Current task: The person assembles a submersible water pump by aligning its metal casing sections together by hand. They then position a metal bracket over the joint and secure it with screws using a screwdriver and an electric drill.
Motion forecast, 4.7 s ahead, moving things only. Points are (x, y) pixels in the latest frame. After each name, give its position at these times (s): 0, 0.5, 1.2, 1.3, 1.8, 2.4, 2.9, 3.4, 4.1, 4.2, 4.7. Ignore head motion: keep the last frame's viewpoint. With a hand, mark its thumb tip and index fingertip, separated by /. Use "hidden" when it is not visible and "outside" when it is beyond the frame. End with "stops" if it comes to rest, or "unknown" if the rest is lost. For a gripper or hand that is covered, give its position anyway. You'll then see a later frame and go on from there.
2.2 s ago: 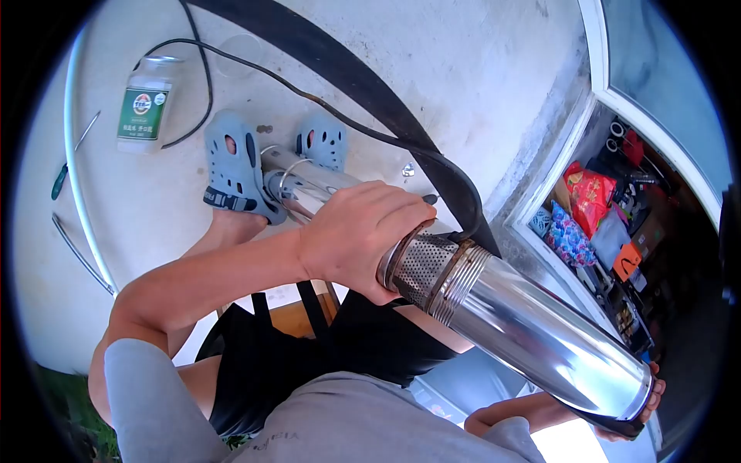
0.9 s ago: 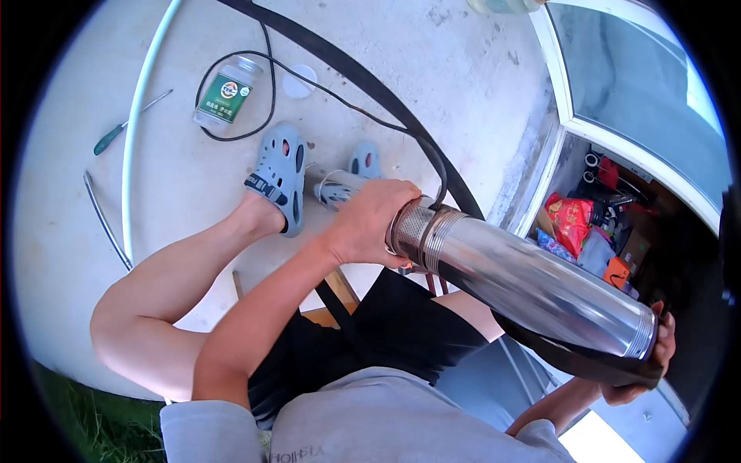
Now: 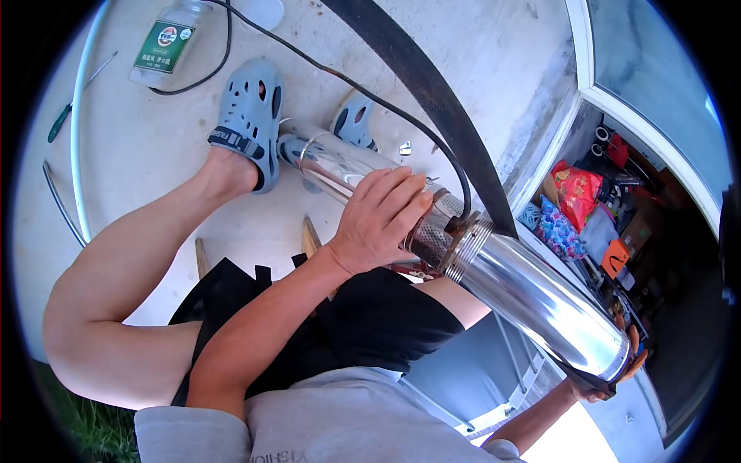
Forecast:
stainless steel submersible pump: (449, 241) (453, 243) (458, 228) (462, 220) (467, 214) (442, 241) (382, 371) (390, 347) (420, 310) (427, 276) (451, 254)
left hand: (427, 234)/(430, 194) (422, 220)/(428, 195) (428, 226)/(440, 178) (426, 226)/(447, 171) (429, 221)/(450, 170) (410, 237)/(426, 189) (367, 268)/(352, 203) (381, 291)/(396, 204) (379, 272)/(417, 216) (390, 267)/(427, 210) (424, 263)/(448, 197)
right hand: (597, 400)/(645, 345) (599, 394)/(646, 347) (621, 374)/(659, 323) (629, 362)/(661, 312) (637, 351)/(658, 302) (612, 411)/(663, 341) outside outside (568, 453)/outside (594, 418)/(636, 411) (595, 404)/(642, 395)

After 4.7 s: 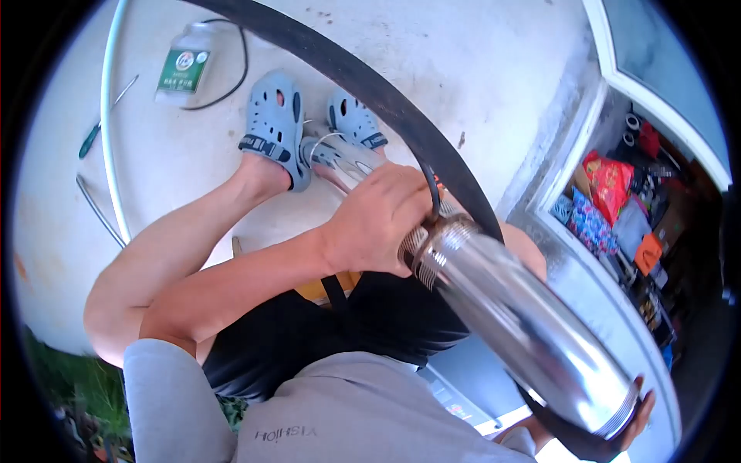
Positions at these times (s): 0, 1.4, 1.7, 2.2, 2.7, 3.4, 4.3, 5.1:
stainless steel submersible pump: (446, 249) (478, 260) (491, 239) (482, 213) (476, 183) (466, 137) (339, 110) (277, 107)
left hand: (426, 257)/(441, 194) (444, 222)/(450, 199) (445, 211)/(452, 178) (446, 223)/(457, 178) (463, 226)/(475, 173) (433, 170)/(443, 115) (297, 156)/(303, 95) (234, 161)/(234, 110)
right hand: (594, 413)/(644, 411) (609, 382)/(648, 365) (626, 387)/(674, 335) (653, 363)/(683, 311) (653, 308)/(673, 262) (629, 169)/(619, 149) (495, 100)/(486, 83) (446, 66)/(433, 54)

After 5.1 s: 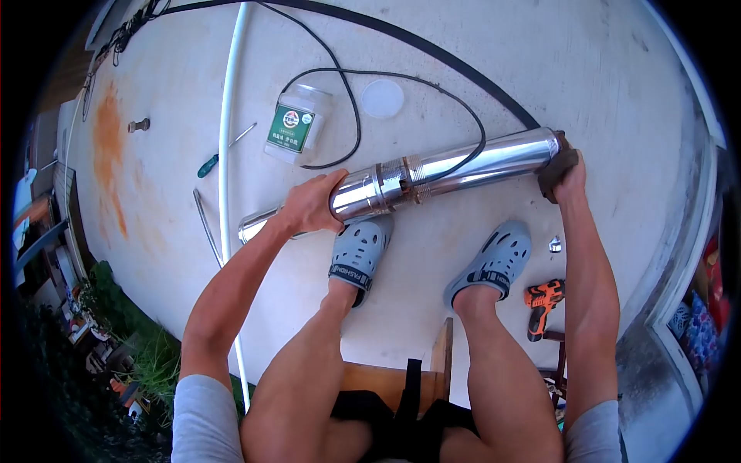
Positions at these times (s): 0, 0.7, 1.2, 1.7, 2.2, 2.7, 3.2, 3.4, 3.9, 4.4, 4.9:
clear plastic jar with green label: (296, 125) (296, 125) (296, 125) (296, 125) (400, 111) (288, 87) (272, 144) (265, 143) (274, 140) stops
left hand: (340, 229)/(346, 177) (339, 225)/(345, 175) (339, 219)/(344, 169) (348, 172)/(327, 161) (370, 135)/(383, 71) (315, 117)/(280, 96) (301, 161)/(270, 146) (289, 169)/(272, 169) (391, 196)/(391, 175) (395, 193)/(389, 175) (405, 186)/(387, 173)
right hand: (570, 146)/(556, 132) (493, 107)/(504, 99) (554, 120)/(545, 108) (571, 158)/(575, 152) (565, 160)/(567, 155) (567, 153)/(565, 150) (568, 154)/(565, 145) (570, 157)/(569, 144) (580, 253)/(584, 247) (554, 249)/(560, 245) (555, 247)/(558, 245)

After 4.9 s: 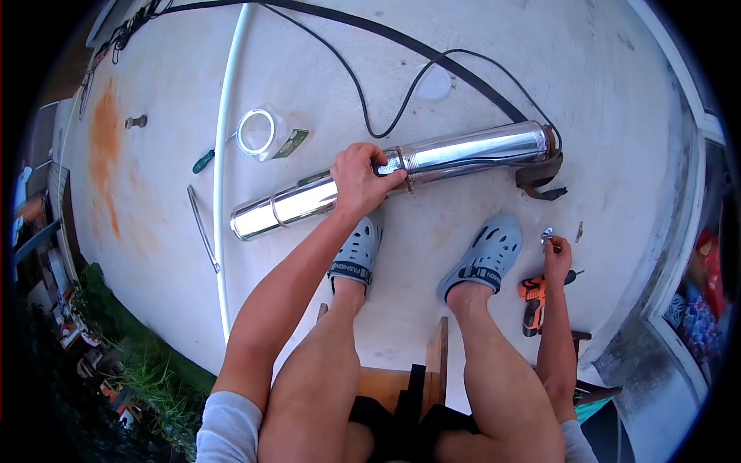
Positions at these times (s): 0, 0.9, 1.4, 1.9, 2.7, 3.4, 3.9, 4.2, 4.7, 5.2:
long narrow metal cable guard: (201, 228) (201, 228) (201, 228) (201, 228) (165, 217) (488, 165) (497, 163) (483, 157) (480, 154) (480, 152)
left hand: (400, 177)/(382, 165) (400, 170)/(381, 160) (395, 180)/(381, 162) (312, 193)/(300, 179) (201, 247)/(189, 238) (431, 186)/(453, 165) (437, 182)/(458, 159) (453, 176)/(471, 152) (462, 171)/(476, 149) (459, 166)/(472, 141)
right hand: (547, 241)/(550, 239) (533, 244)/(535, 242) (534, 244)/(539, 237) (533, 242)/(537, 241) (537, 246)/(540, 243) (526, 191)/(538, 159) (555, 175)/(562, 148) (568, 176)/(569, 143) (528, 155)/(520, 141) (523, 154)/(514, 136)

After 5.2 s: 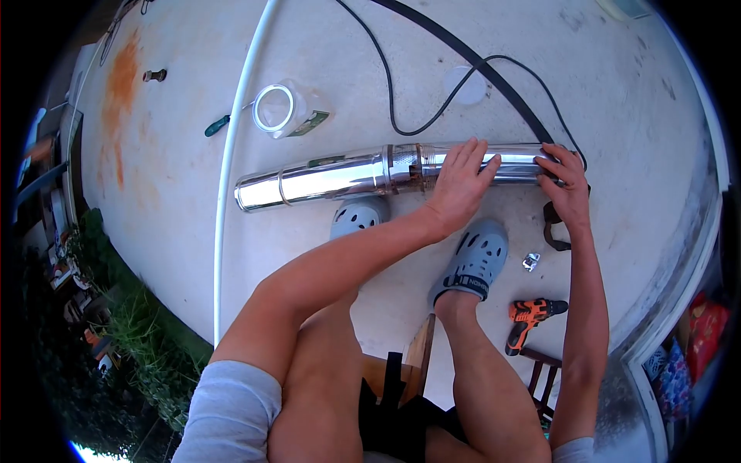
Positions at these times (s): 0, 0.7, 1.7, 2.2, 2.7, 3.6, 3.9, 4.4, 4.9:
long narrow metal cable guard: (500, 169) (507, 164) (530, 164) (530, 164) (485, 166) (485, 167) (486, 165) (486, 166) (494, 170)
small shiny metal bracket: (531, 262) (531, 262) (492, 154) (474, 161) (401, 157) (421, 166) stops
left hand: (477, 179)/(495, 157) (478, 175)/(496, 155) (478, 174)/(488, 155) (463, 177)/(469, 151) (399, 167)/(401, 149) (417, 178)/(418, 163) stops
right hand: (543, 179)/(538, 160) (544, 261)/(549, 255) (490, 175)/(496, 170) (475, 177)/(480, 169) (470, 178)/(470, 157) (468, 178)/(467, 161) (470, 178)/(468, 160) (470, 178)/(469, 159) (507, 196)/(518, 174)

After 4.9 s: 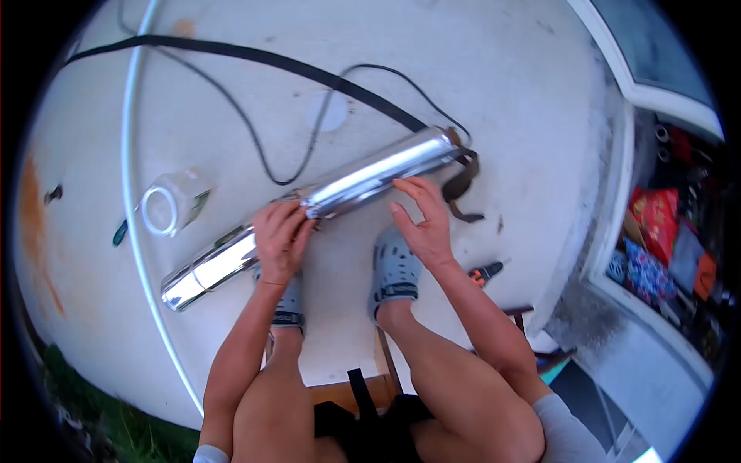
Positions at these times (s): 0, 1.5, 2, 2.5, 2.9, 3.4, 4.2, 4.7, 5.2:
right hand: (394, 209)/(397, 185) (316, 198)/(312, 195) (311, 201)/(309, 197) (313, 200)/(311, 196) (314, 197)/(313, 193) (308, 200)/(309, 196) (310, 196)/(308, 193) (515, 255)/(516, 244) (464, 292)/(483, 281)

